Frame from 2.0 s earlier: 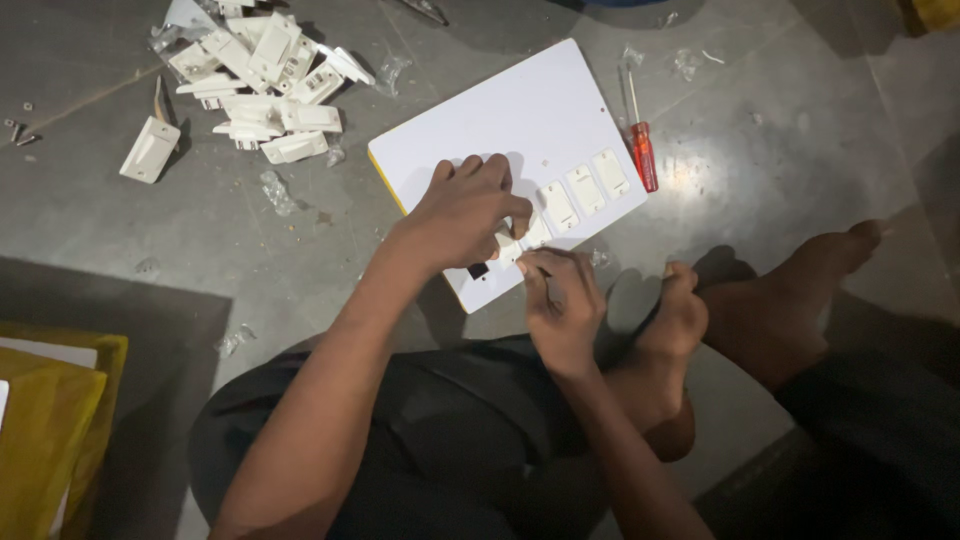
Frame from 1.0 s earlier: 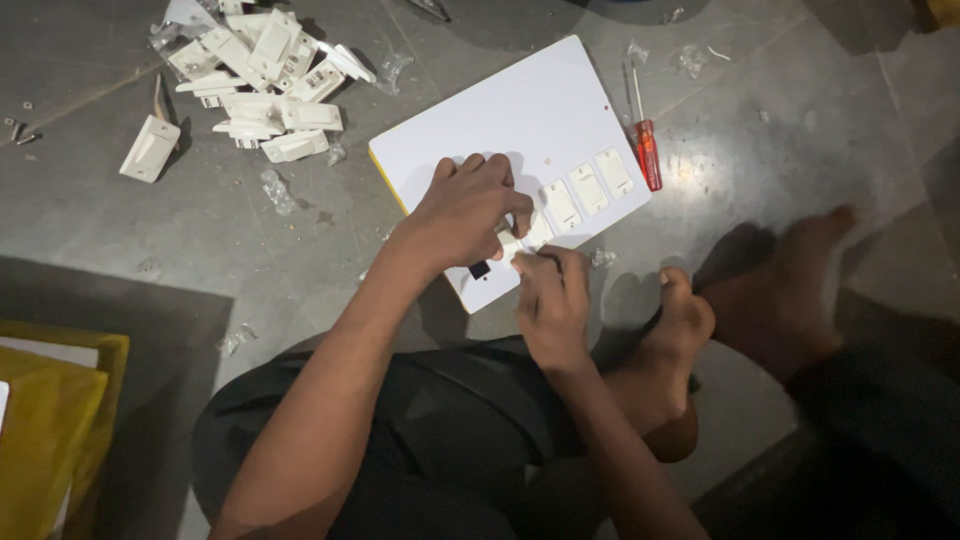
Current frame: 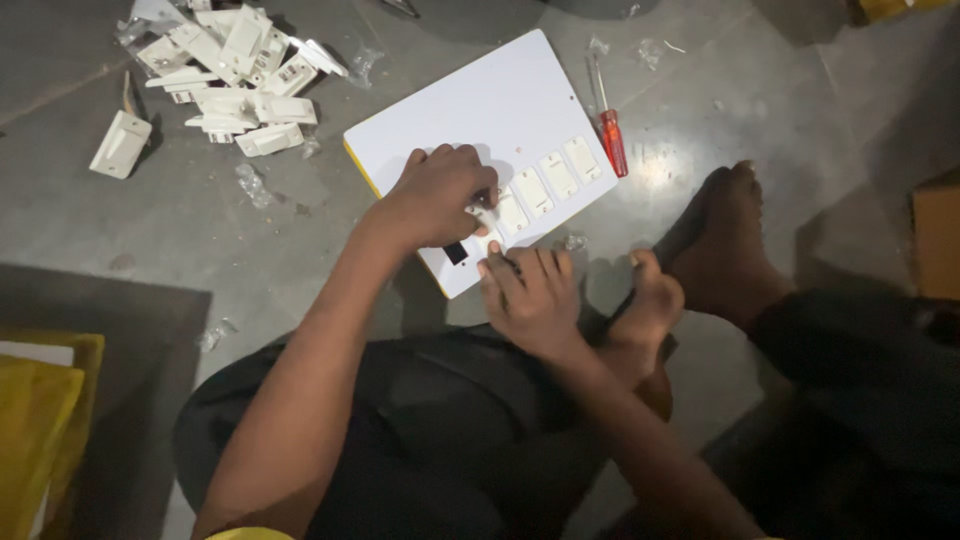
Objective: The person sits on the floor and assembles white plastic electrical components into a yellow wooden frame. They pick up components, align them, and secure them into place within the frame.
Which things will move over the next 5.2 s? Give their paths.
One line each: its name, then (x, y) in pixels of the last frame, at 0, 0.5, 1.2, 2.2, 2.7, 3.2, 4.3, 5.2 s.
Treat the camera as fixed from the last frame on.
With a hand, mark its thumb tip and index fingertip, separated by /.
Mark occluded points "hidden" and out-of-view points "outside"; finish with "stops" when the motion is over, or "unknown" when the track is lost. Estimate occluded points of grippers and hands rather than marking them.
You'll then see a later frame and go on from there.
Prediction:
yellow wooden frame with white switch panel: (480, 158) (480, 158) (460, 154) (486, 68) (504, 72) (504, 69) (526, 85) (534, 61)
small clear plastic wrapper: (483, 214) (437, 241) (371, 279) stops
left hand: (476, 233)/(484, 205) (421, 123)/(413, 118) (475, 264)/(446, 202) (478, 195)/(414, 125) (473, 196)/(429, 137) (477, 190)/(422, 131) (487, 202)/(449, 125) (456, 201)/(457, 128)
right hand: (487, 271)/(491, 250) (517, 158)/(525, 157) (621, 164)/(620, 168) (534, 133)/(526, 110) (509, 125)/(494, 119) (486, 136)/(480, 117) (488, 142)/(477, 126) (451, 158)/(475, 136)

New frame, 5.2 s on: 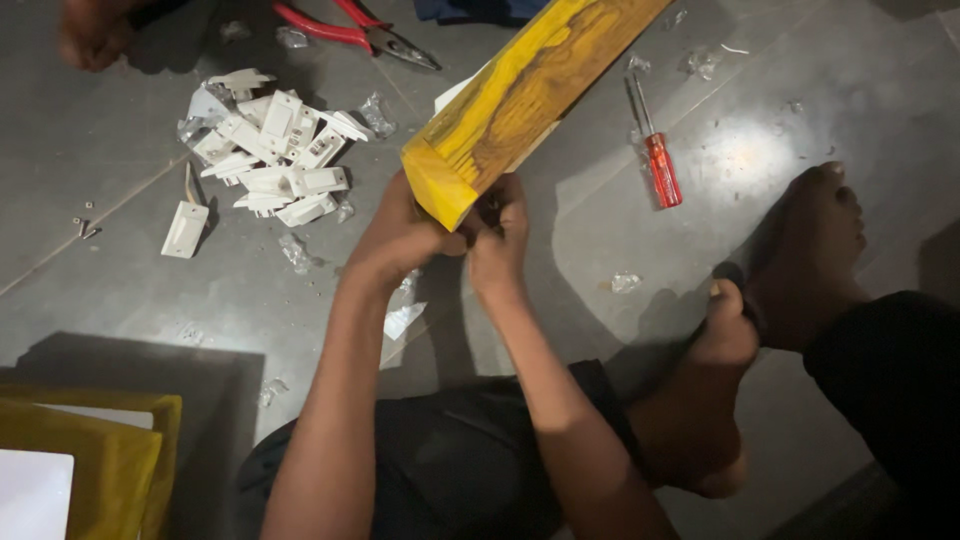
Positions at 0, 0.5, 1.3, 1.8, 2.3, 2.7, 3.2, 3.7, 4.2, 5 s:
yellow wooden frame with white switch panel: (525, 98) (536, 86) (515, 143) (430, 180) (476, 136) (456, 103) (502, 153) (498, 153) (496, 149) (492, 156)
left hand: (460, 245)/(458, 171) (455, 243)/(462, 158) (422, 280)/(414, 208) (355, 198)/(353, 158) (373, 230)/(365, 178) (437, 226)/(428, 184) (456, 253)/(458, 219) (450, 249)/(450, 218) stops
right hand: (457, 199)/(480, 174) (474, 224)/(492, 168) (616, 148)/(626, 128) (574, 76)/(569, 55) (555, 146)/(564, 128) (555, 226)/(559, 221) (485, 254)/(469, 235) (475, 254)/(460, 231) (469, 258)/(456, 229) (492, 246)/(489, 232)

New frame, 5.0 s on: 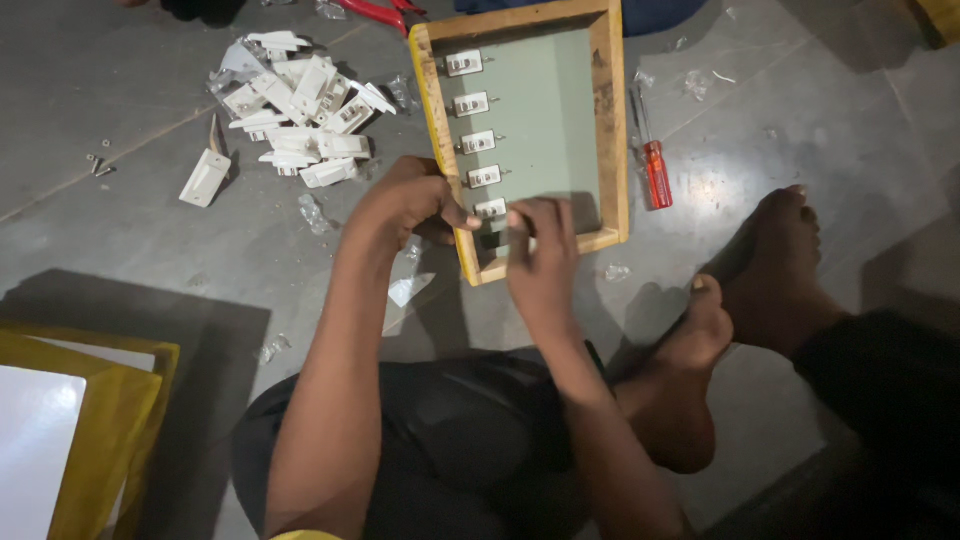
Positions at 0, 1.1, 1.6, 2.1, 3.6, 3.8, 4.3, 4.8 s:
yellow wooden frame with white switch panel: (522, 135) (526, 150) (526, 151) (527, 149) (523, 148) (524, 160) stops
left hand: (469, 217)/(472, 189) (473, 211)/(467, 200) (470, 212)/(468, 199) (471, 209)/(466, 202) (481, 185)/(464, 190) stops
right hand: (514, 221)/(514, 206) (499, 267)/(479, 264) (501, 252)/(482, 234) (489, 242)/(493, 229) (485, 228)/(498, 228) (493, 227)/(499, 211) (483, 217)/(478, 206) (486, 230)/(479, 219)

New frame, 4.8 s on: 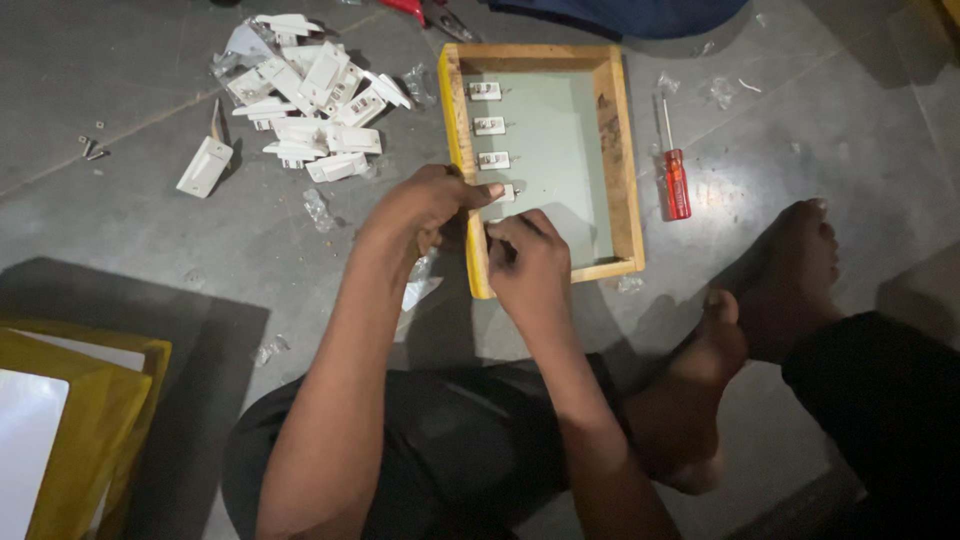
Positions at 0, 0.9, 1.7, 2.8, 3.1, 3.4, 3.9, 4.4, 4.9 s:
right hand: (499, 243)/(493, 231) (496, 232)/(490, 212) (503, 243)/(495, 215) (492, 236)/(512, 202) (501, 245)/(496, 210) (509, 244)/(498, 212) (505, 237)/(499, 215) (505, 243)/(500, 205) (505, 240)/(495, 214)

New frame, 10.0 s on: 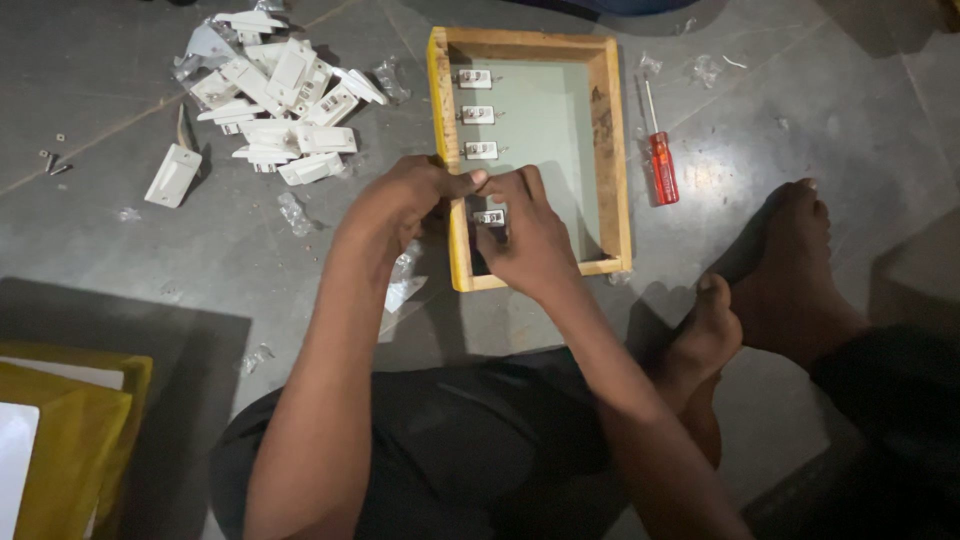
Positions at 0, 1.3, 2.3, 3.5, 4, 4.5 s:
right hand: (483, 229)/(485, 192) (480, 234)/(479, 207) (483, 237)/(472, 207) (482, 237)/(467, 208) (488, 240)/(466, 221) (516, 220)/(522, 207)

